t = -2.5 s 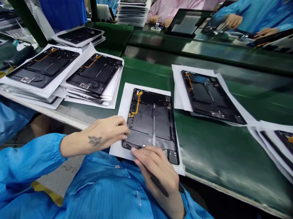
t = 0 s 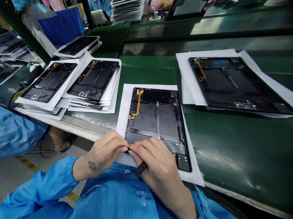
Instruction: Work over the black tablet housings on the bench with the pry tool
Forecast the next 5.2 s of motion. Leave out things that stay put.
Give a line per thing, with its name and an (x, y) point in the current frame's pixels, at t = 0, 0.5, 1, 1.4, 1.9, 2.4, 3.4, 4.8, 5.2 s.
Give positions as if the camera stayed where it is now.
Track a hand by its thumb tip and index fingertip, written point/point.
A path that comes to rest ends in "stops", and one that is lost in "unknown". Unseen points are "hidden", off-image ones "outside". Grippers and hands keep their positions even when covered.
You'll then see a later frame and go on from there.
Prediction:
black tablet housing on white sheet: (157, 124) (156, 123) (157, 124) (157, 123) (157, 124) (152, 125) (139, 122) (141, 128) (147, 129)
black pry tool: (141, 168) (139, 172) (139, 173) (139, 174) (136, 173) (143, 164) hidden (160, 158) (167, 196)
left hand: (126, 146)/(129, 149) (126, 146)/(128, 148) (127, 145)/(127, 146) (122, 147)/(124, 147) (114, 151)/(125, 145) (118, 153)/(124, 149) (125, 149)/(130, 134) (116, 147)/(120, 137) (113, 149)/(122, 144)
right hand: (135, 150)/(129, 152) (139, 149)/(130, 148) (135, 149)/(131, 147) (139, 154)/(128, 148) (138, 155)/(127, 146) (132, 177)/(132, 138) (139, 150)/(124, 144) (144, 153)/(140, 134) (144, 175)/(139, 166)

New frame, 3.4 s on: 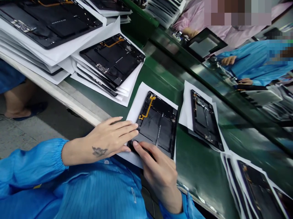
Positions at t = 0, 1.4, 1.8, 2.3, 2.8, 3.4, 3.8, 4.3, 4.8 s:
black tablet housing on white sheet: (157, 127) (161, 133) (166, 136) (168, 135) (162, 128) (152, 125) (151, 124) (151, 122) (154, 121)
black pry tool: hidden (189, 171) (178, 199) (183, 200) (154, 152) hidden hidden hidden hidden
left hand: (132, 146)/(140, 133) (125, 142)/(135, 135) (120, 143)/(130, 141) (120, 144)/(129, 142) (119, 147)/(128, 147) (122, 153)/(127, 151) (123, 153)/(126, 151) (123, 152)/(131, 151) (125, 151)/(129, 150)
right hand: (144, 150)/(132, 141) (164, 159)/(174, 143) (160, 179)/(151, 168) (164, 171)/(169, 158) (143, 153)/(136, 136) (145, 152)/(132, 142) (145, 152)/(131, 141) (143, 151)/(132, 144) (134, 145)/(134, 152)

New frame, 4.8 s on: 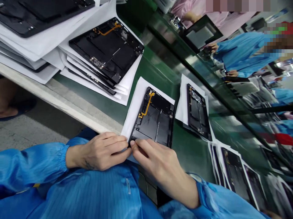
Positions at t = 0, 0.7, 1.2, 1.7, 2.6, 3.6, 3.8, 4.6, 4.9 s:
black tablet housing on white sheet: (153, 122) (164, 137) (164, 134) (163, 130) (161, 130) (163, 128) (164, 128) (162, 130) (169, 134)
black pry tool: hidden (177, 196) (158, 198) (169, 170) (171, 201) (163, 166) (165, 168) (158, 199) (181, 191)
left hand: (126, 154)/(130, 151) (123, 147)/(131, 144) (123, 149)/(131, 142) (128, 153)/(136, 146) (125, 153)/(134, 144) (130, 155)/(137, 148) (127, 156)/(133, 148) (141, 158)/(145, 149) (134, 146)/(146, 144)
right hand: (135, 147)/(135, 152) (168, 190)/(150, 164) (144, 163)/(145, 159) (151, 157)/(147, 155) (150, 166)/(150, 163) (143, 152)/(139, 153) (148, 154)/(143, 155) (145, 168)/(143, 163) (160, 167)/(158, 166)

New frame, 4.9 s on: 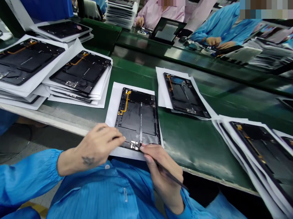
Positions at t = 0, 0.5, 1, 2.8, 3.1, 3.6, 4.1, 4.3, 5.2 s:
black tablet housing on white sheet: (138, 119) (141, 115) (86, 68) stops
black tablet housing on white sheet: (185, 95) (185, 95) (185, 95) (179, 92) (130, 119) (138, 121) stops
black pry tool: (166, 171) (169, 167) (201, 158) hidden outside (139, 172) (133, 168) (162, 171) (126, 152)
left hand: (114, 138)/(125, 134) (128, 106)/(123, 107) (73, 52)/(69, 49) (194, 85)/(184, 83) (138, 112)/(129, 109) (111, 126)/(115, 126) (114, 130)/(114, 135) (114, 132)/(117, 138) (116, 133)/(117, 136)
right hand: (145, 154)/(139, 151) (146, 152)/(141, 148) (182, 145)/(177, 129) (235, 93)/(209, 97) outside/(229, 109) (127, 153)/(120, 146) (126, 150)/(121, 140) (142, 150)/(133, 139) (126, 139)/(119, 139)

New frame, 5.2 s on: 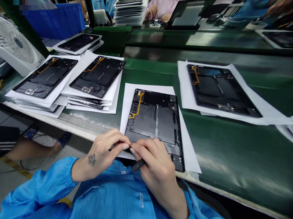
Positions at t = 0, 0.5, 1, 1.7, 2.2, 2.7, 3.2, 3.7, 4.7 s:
black tablet housing on white sheet: (154, 125) (155, 126) (154, 125) (145, 123) (142, 123) (141, 121) (142, 124) (144, 124) (147, 128)
black pry tool: (138, 165) (133, 172) (131, 170) (143, 149) hidden hidden hidden (141, 151) (197, 188)
left hand: (127, 143)/(128, 146) (122, 146)/(126, 145) (115, 149)/(126, 142) (125, 150)/(130, 131) (128, 148)/(130, 131) (128, 147)/(131, 133) (128, 148)/(131, 134) (126, 147)/(131, 135) (110, 145)/(121, 141)
right hand: (139, 149)/(131, 149) (133, 153)/(126, 146) (133, 154)/(124, 146) (149, 153)/(125, 143) (143, 151)/(127, 145) (139, 151)/(129, 146) (141, 147)/(129, 145) (139, 151)/(128, 145) (192, 173)/(151, 153)

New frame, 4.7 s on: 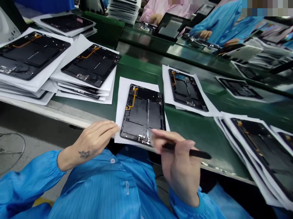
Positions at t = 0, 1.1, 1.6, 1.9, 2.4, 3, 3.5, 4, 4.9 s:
black tablet housing on white sheet: (144, 116) (145, 113) (143, 112) (144, 112) (145, 115) (146, 115) (148, 111) (88, 63) hidden
black pry tool: (187, 151) (161, 156) (149, 139) (152, 140) (164, 157) (179, 146) (183, 139) (224, 131) hidden
left hand: (109, 132)/(120, 128) (119, 141)/(128, 132) (119, 140)/(127, 133) (116, 138)/(124, 133) (131, 138)/(135, 133) (116, 114)/(126, 101) (138, 98)/(137, 98) (84, 45)/(77, 32) (180, 92)/(171, 91)
right hand: (184, 142)/(151, 134) (144, 143)/(139, 139) (133, 132)/(128, 134) (139, 134)/(134, 135) (148, 144)/(142, 142) (159, 135)/(153, 135) (168, 134)/(154, 132) (209, 120)/(192, 110) (172, 105)/(174, 102)

